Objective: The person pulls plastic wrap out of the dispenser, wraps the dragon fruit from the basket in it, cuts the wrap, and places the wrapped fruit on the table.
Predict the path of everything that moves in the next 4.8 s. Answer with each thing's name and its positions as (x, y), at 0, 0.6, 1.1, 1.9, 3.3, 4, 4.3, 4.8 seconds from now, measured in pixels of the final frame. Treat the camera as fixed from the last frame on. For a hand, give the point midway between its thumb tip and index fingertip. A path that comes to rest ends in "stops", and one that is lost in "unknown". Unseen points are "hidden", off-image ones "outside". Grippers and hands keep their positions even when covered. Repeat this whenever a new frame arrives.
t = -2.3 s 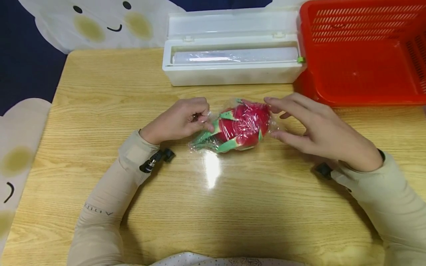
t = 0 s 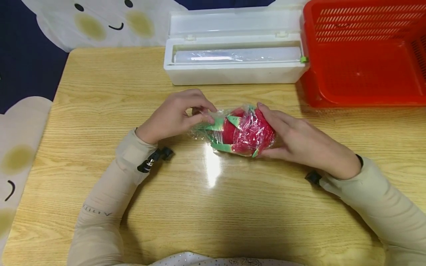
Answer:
left hand: (216, 118) (211, 103) (209, 113) (212, 127) (222, 147) stops

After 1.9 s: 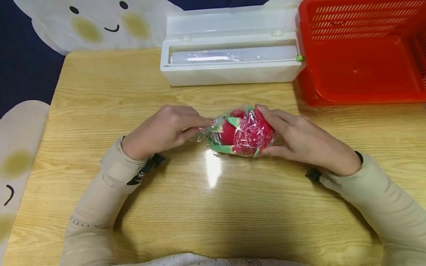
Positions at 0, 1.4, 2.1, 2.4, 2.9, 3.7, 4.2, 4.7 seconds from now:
left hand: (209, 127) (220, 147) (223, 146) stops

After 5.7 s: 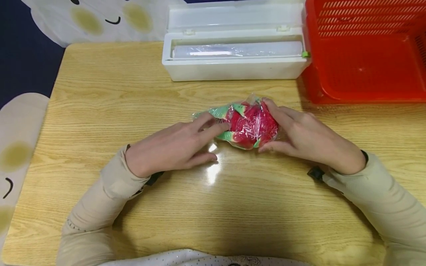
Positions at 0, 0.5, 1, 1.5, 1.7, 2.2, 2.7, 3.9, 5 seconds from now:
left hand: (228, 142) (226, 142) (235, 128) (251, 113) (249, 120) (249, 118) (246, 119) (245, 122) (243, 123)

